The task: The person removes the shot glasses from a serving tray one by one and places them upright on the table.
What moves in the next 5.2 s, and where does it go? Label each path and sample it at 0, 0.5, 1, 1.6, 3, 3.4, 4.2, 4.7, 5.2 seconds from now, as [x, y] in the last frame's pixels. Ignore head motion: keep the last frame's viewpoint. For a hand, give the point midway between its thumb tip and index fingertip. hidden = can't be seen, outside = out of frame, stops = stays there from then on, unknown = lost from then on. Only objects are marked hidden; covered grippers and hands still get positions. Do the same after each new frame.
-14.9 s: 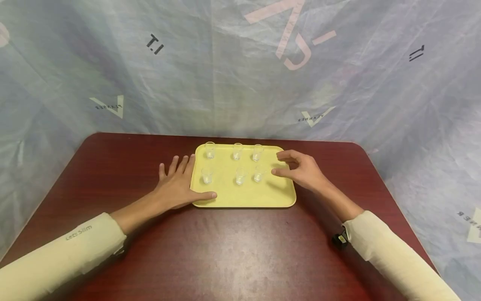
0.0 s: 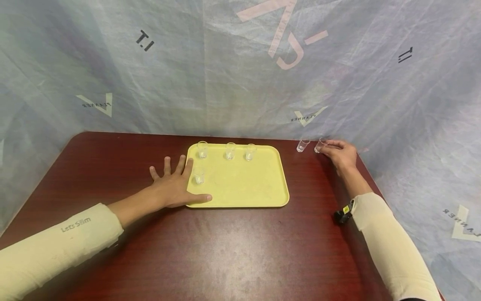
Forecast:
right hand: [322, 145] [326, 151] [325, 156] [311, 156] [258, 163] [248, 167] [228, 170] [218, 171] [205, 172]

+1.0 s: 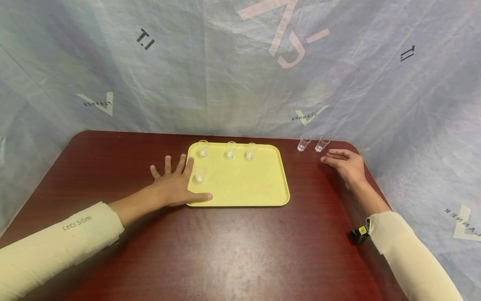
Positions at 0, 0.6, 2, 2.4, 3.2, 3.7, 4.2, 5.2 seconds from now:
right hand: [326, 155] [311, 155] [258, 162] [249, 167] [229, 169] [218, 171] [206, 171] [202, 172]

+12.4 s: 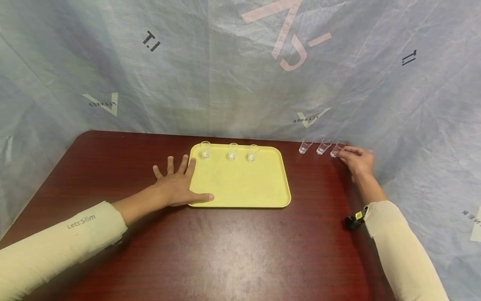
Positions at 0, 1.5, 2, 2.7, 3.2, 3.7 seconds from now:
right hand: [339, 151] [315, 155] [302, 152] [284, 148] [272, 149] [261, 150]

